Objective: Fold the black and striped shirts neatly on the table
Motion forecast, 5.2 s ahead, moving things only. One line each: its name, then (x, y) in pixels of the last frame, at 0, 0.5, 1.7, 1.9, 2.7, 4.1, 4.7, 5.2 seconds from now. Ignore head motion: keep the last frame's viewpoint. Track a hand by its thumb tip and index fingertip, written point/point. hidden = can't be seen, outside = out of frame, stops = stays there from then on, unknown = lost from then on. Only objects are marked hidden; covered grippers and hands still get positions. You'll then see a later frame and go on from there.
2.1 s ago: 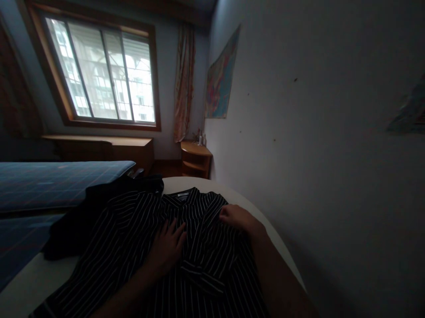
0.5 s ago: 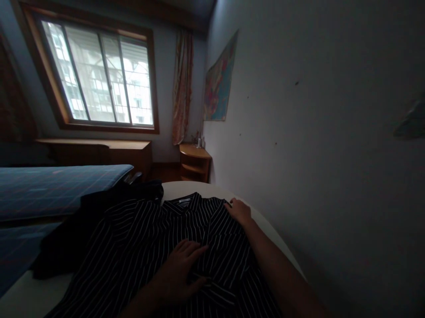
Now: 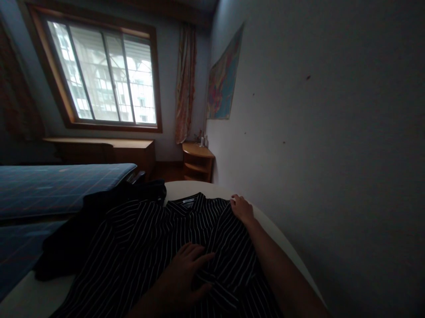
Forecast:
black shirt with white stripes: (176, 276) (177, 276) (177, 294) (177, 294) (179, 297) (178, 288) (180, 282) (179, 283)
left hand: (207, 287)/(215, 255) (203, 275)/(212, 251) (201, 266)/(208, 248) (202, 271)/(210, 253) (194, 260)/(201, 261) (205, 268)/(209, 245) (201, 246)/(198, 227) (204, 253)/(202, 232)
right hand: (233, 200)/(232, 198) (233, 200)/(232, 199) (267, 246)/(266, 246) (272, 243)/(268, 242) (262, 251)/(255, 235) (212, 231)/(219, 215) unknown

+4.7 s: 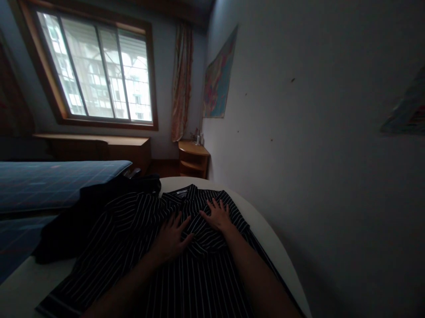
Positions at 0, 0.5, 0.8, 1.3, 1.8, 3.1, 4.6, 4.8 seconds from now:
black shirt with white stripes: (173, 266) (172, 267) (172, 270) (172, 274) (171, 276) (172, 280) (169, 285) (169, 281)
left hand: (193, 234)/(191, 217) (196, 240)/(194, 222) (198, 245)/(195, 225) (199, 250)/(196, 229) (198, 250)/(198, 229) (196, 228)/(203, 219) (193, 228)/(196, 218) (194, 229)/(195, 218)

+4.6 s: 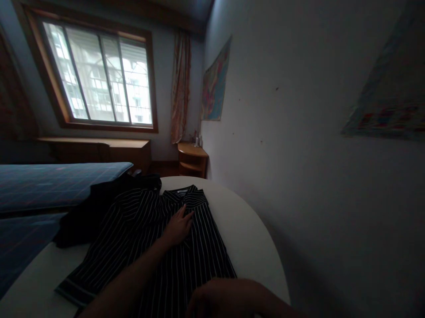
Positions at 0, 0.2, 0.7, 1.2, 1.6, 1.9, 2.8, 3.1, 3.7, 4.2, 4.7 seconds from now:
black shirt with white stripes: (170, 265) (170, 262) (170, 259) (170, 255) (186, 253) (197, 251) (198, 249) (199, 248) (200, 249) (199, 249) (200, 243)
left hand: (191, 220)/(194, 212) (192, 221)/(193, 212) (191, 222)/(192, 213) (194, 222)/(194, 211) (213, 220)/(211, 207) (222, 218)/(219, 206) (191, 200)/(187, 199) (196, 203)/(192, 195) (179, 213)/(179, 204) (177, 228)/(184, 218) (178, 231)/(185, 218)
right hand: outside (201, 256)/(192, 251) (191, 212)/(194, 203) (189, 204)/(190, 201) (206, 203)/(207, 200) (215, 202)/(215, 198) (219, 201)/(221, 197) (223, 200)/(225, 197) (222, 201)/(225, 196) (213, 198)/(214, 192) (201, 194)/(206, 189)

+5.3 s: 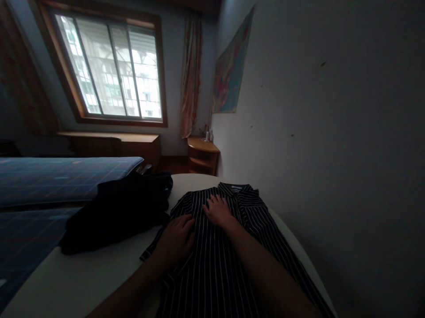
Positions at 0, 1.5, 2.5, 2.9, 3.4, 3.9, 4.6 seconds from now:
black shirt with white stripes: (218, 261) (224, 270) (225, 267) stops
left hand: (190, 233)/(195, 222) (182, 207)/(174, 209) (179, 232)/(188, 218) (183, 233)/(191, 224) (191, 234)/(194, 223) (184, 231)/(188, 221) (184, 230)/(187, 219)
right hand: (203, 204)/(207, 199) (182, 223)/(184, 213) (240, 209)/(235, 208) (237, 208)/(232, 207) (205, 214)/(212, 206) (197, 218)/(205, 206) unknown

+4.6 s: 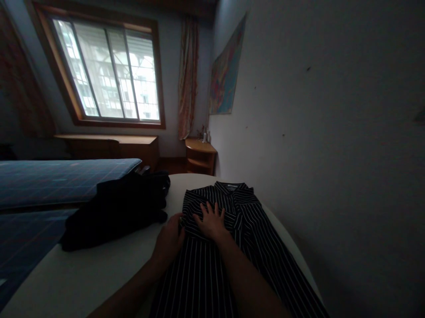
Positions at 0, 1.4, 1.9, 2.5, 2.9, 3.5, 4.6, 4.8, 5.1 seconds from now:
black shirt with white stripes: (220, 260) (221, 260) (222, 262) (223, 251) (223, 249) (223, 257) (228, 252) (230, 253) (234, 256)
left hand: (181, 227)/(184, 215) (179, 227)/(183, 223) (179, 228)/(185, 220) (181, 232)/(188, 220) (182, 226)/(185, 221) (181, 228)/(183, 222) (189, 229)/(194, 233) (191, 229)/(196, 232) (202, 225)/(207, 227)

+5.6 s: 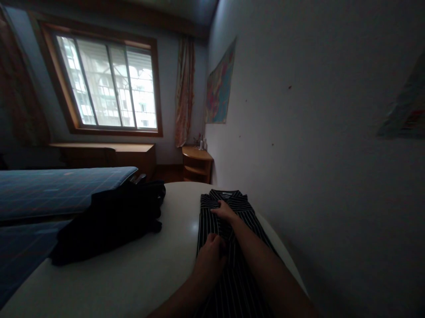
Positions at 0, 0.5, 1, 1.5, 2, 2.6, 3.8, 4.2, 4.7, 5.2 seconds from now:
black shirt with white stripes: (234, 266) (234, 266) (234, 267) (234, 264) (233, 263) (231, 264) (201, 246) stops
left hand: (219, 258)/(226, 249) (218, 269)/(227, 256) (221, 279)/(232, 260) (219, 274)/(233, 260) (224, 282)/(233, 258) (215, 281)/(228, 259) (181, 255)/(196, 235) (183, 253)/(199, 236) (191, 267)/(202, 242) (193, 266)/(200, 241)
right hand: (212, 210)/(216, 202) (217, 212)/(214, 202) (225, 203)/(219, 198) (215, 210)/(218, 202) (221, 210)/(218, 204) (221, 227)/(221, 212) (193, 201)/(199, 201) (201, 199)/(204, 200) (200, 201)/(201, 196) (194, 218)/(200, 209)

